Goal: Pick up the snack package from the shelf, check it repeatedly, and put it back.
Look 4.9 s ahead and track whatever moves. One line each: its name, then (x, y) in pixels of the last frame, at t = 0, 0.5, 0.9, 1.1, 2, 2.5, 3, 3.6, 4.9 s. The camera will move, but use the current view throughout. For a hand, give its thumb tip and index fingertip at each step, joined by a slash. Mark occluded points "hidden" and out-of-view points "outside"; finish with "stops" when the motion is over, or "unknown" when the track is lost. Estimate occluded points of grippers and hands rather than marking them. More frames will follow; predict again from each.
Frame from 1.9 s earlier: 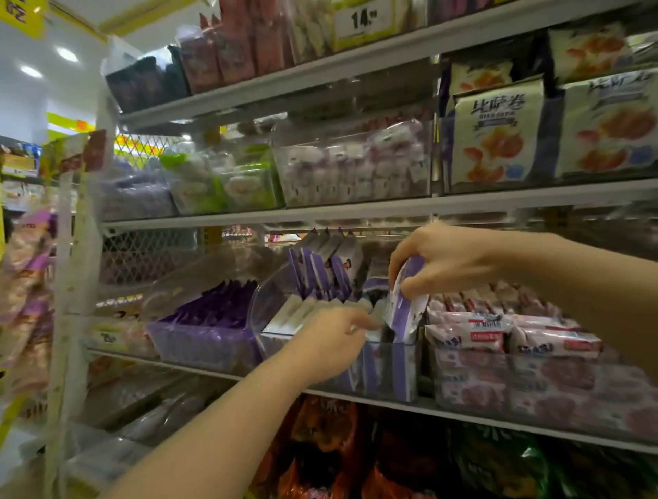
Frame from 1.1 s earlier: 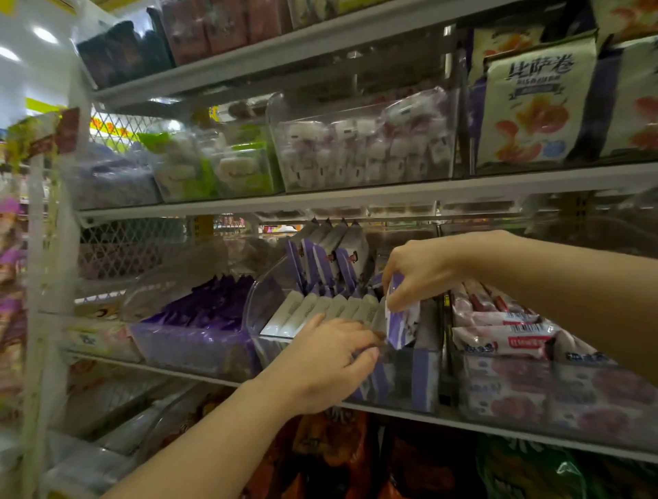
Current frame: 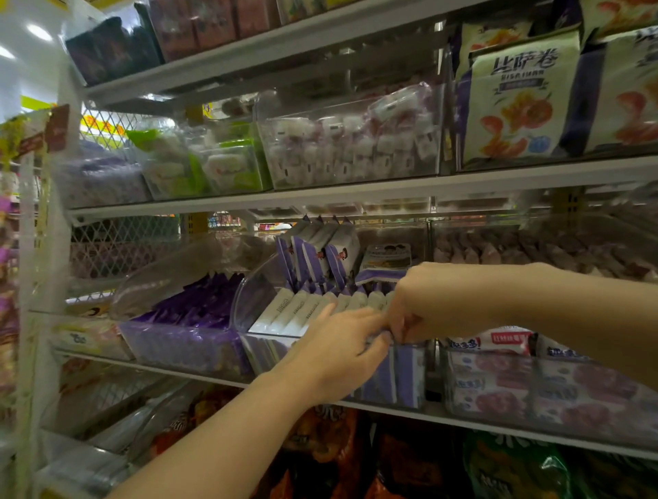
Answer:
white and purple seaweed roll packet: (410, 374) (410, 374) (404, 284) (387, 262) outside outside outside outside outside
left hand: (389, 326)/(408, 318) (375, 326)/(387, 341) (376, 328)/(392, 336) (368, 331)/(386, 330) outside/(127, 498) outside outside outside outside/(114, 489)
right hand: (394, 336)/(396, 345) (400, 335)/(386, 348) (399, 244)/(394, 252) (390, 200)/(388, 208) outside/(102, 497) outside outside outside outside

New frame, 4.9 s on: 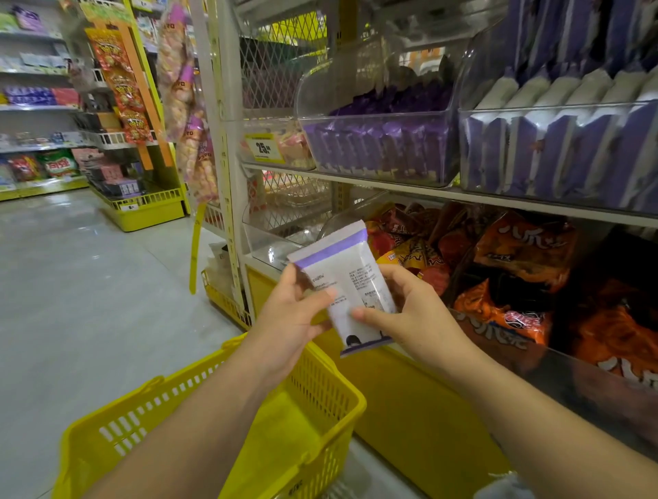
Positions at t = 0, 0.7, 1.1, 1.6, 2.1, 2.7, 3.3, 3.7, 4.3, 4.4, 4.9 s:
white and purple seaweed roll packet: (347, 288) (317, 275) (352, 287) (346, 282) (341, 292) (353, 280) (373, 280) (392, 259) outside outside outside
left hand: (337, 291)/(327, 254) (290, 275)/(288, 257) (323, 285)/(321, 278) (360, 309)/(320, 241) (317, 278)/(329, 264) (342, 296)/(338, 251) (374, 314)/(349, 231) (401, 300)/(369, 221) outside outside outside
right hand: (351, 309)/(355, 268) (372, 278)/(373, 282) (364, 283)/(335, 277) (358, 284)/(331, 268) (348, 298)/(322, 274) (362, 278)/(340, 262) (373, 269)/(357, 258) (407, 253)/(376, 242) outside outside outside

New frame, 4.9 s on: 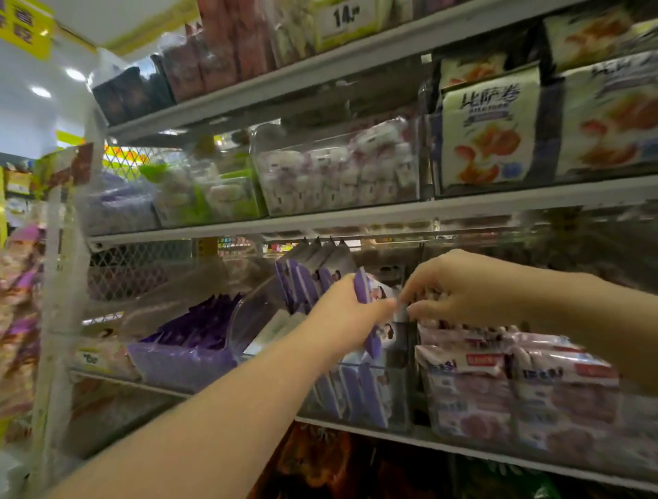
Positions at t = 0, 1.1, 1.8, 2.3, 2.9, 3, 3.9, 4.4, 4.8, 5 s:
white and purple seaweed roll packet: (376, 312) (403, 346) stops
white and purple snack packet: hidden (367, 286) (361, 289) (401, 279) (392, 294) stops
bunch of white and purple snack packets: (314, 272) (318, 271) (331, 262) (369, 258) (362, 286) (360, 287) (362, 284) (357, 283) (346, 283) (335, 298)
white and purple seaweed roll packet: hidden hidden hidden hidden hidden hidden hidden (294, 276) (263, 268) (231, 267)
left hand: (396, 298)/(389, 293) (324, 287)/(305, 247) (344, 281)/(327, 246) (394, 275)/(359, 233) (334, 297)/(346, 275) (314, 284)/(328, 276) (284, 293)/(291, 294) (288, 249)/(289, 251) (232, 231)/(235, 243) (188, 229)/(192, 238)
right hand: (398, 309)/(392, 305) (381, 306)/(380, 280) (366, 284)/(364, 284) (399, 273)/(381, 254) (340, 285)/(323, 264) (343, 285)/(328, 263) (335, 290)/(325, 265) (336, 294)/(326, 267) (324, 296)/(317, 260) (274, 274)/(282, 255)

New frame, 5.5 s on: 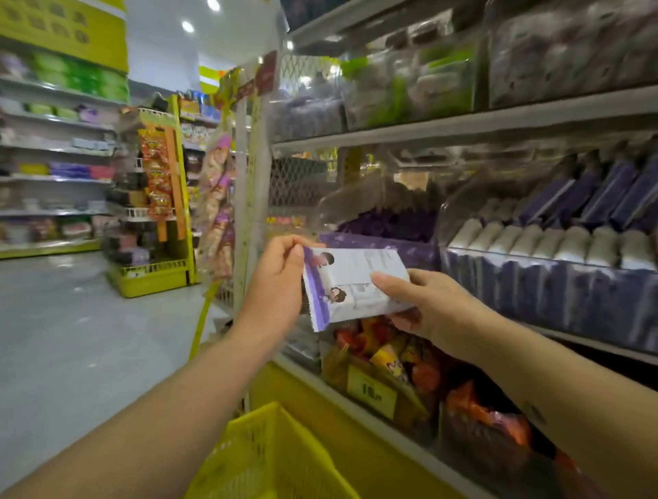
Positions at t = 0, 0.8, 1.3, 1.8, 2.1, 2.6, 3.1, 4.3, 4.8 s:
white and purple seaweed roll packet: (356, 285) (316, 398) (327, 408) (315, 393) (315, 397) (317, 398) (325, 390) (328, 401) (334, 412)
left hand: (296, 244)/(311, 246) (283, 404)/(283, 372) (279, 402)/(287, 400) (261, 379)/(280, 384) (270, 403)/(273, 375) (268, 398)/(276, 388) (271, 392)/(287, 399) (302, 411)/(299, 374) (312, 403)/(318, 401)
right hand: (370, 273)/(369, 276) (357, 383)/(350, 390) (369, 394)/(363, 406) (365, 370)/(349, 386) (356, 395)/(356, 379) (360, 388)/(353, 387) (370, 376)/(358, 382) (347, 386)/(351, 376) (346, 386)/(352, 366)

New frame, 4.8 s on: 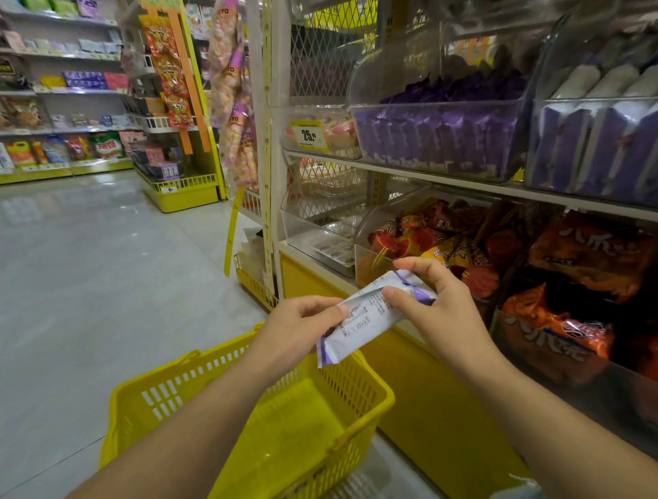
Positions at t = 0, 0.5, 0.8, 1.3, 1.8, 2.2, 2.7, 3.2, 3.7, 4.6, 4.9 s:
white and purple seaweed roll packet: (370, 315) (360, 355) (368, 367) (390, 290) (494, 10) outside outside outside outside hidden hidden
left hand: (344, 306)/(351, 304) (371, 308)/(356, 335) (371, 307)/(365, 347) (365, 299)/(360, 260) (485, 16)/outside outside outside outside outside (577, 35)/(616, 12) (571, 36)/(614, 16)
right hand: (385, 288)/(393, 267) (360, 311)/(373, 267) (359, 314)/(367, 267) (425, 261)/(425, 239) (556, 22)/outside outside/(654, 7) (608, 56)/(592, 68) (640, 68)/(620, 76) (631, 66)/(628, 77) (631, 53)/(598, 67) (606, 63)/(586, 75)

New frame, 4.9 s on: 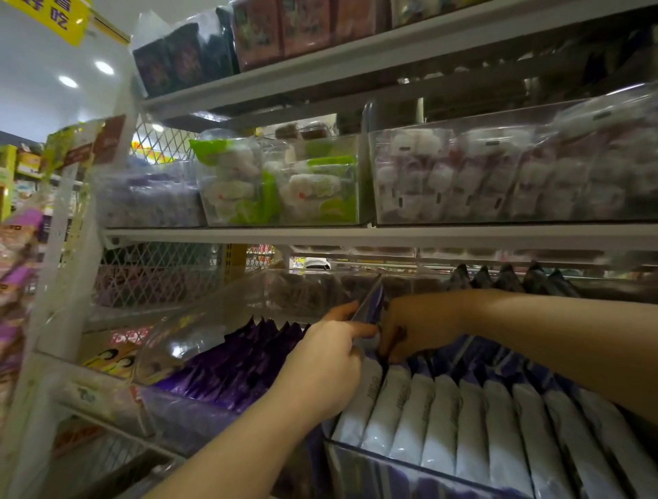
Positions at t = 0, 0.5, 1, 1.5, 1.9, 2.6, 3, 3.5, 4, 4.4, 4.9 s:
white and purple seaweed roll packet: hidden hidden hidden (396, 316) (397, 322) outside outside outside outside outside outside
left hand: (352, 337)/(379, 322) (350, 342)/(385, 323) (347, 343)/(377, 324) (362, 339)/(382, 310) (298, 346)/(337, 322) outside outside outside outside outside outside
right hand: (385, 355)/(375, 358) (389, 346)/(381, 365) (396, 326)/(381, 338) (413, 292)/(399, 294) (435, 283)/(420, 285) outside outside outside outside outside outside

